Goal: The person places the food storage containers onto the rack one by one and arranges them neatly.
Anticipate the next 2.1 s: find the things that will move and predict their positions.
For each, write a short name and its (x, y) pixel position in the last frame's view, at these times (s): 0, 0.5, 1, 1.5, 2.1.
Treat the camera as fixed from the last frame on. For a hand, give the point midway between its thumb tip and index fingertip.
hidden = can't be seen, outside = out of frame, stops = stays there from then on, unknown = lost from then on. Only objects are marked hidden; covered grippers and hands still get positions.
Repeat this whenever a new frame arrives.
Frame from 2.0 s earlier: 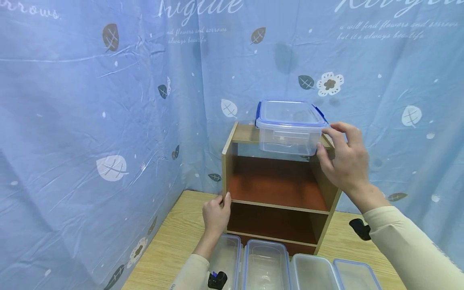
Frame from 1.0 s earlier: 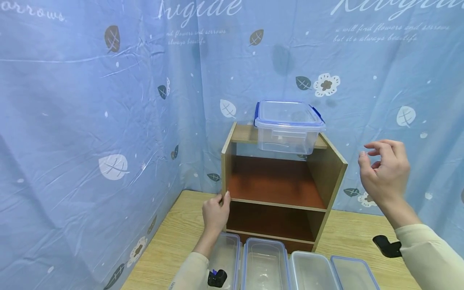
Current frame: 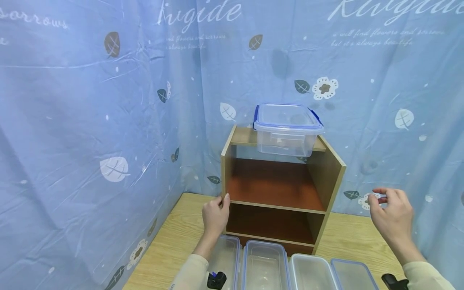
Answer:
right hand: (377, 194) (369, 203) (361, 215) (358, 226) (356, 245)

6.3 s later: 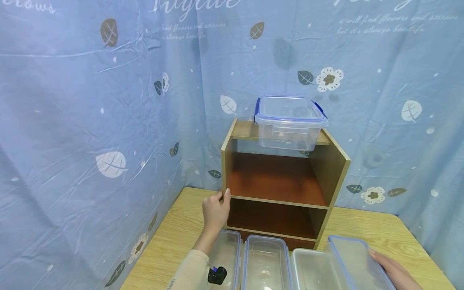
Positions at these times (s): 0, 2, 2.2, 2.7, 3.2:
small clear container with blue-rimmed lid: (357, 266) (304, 246) (296, 237) (280, 212) (273, 200)
right hand: (374, 254) (314, 219) (308, 212) (297, 194) (294, 184)

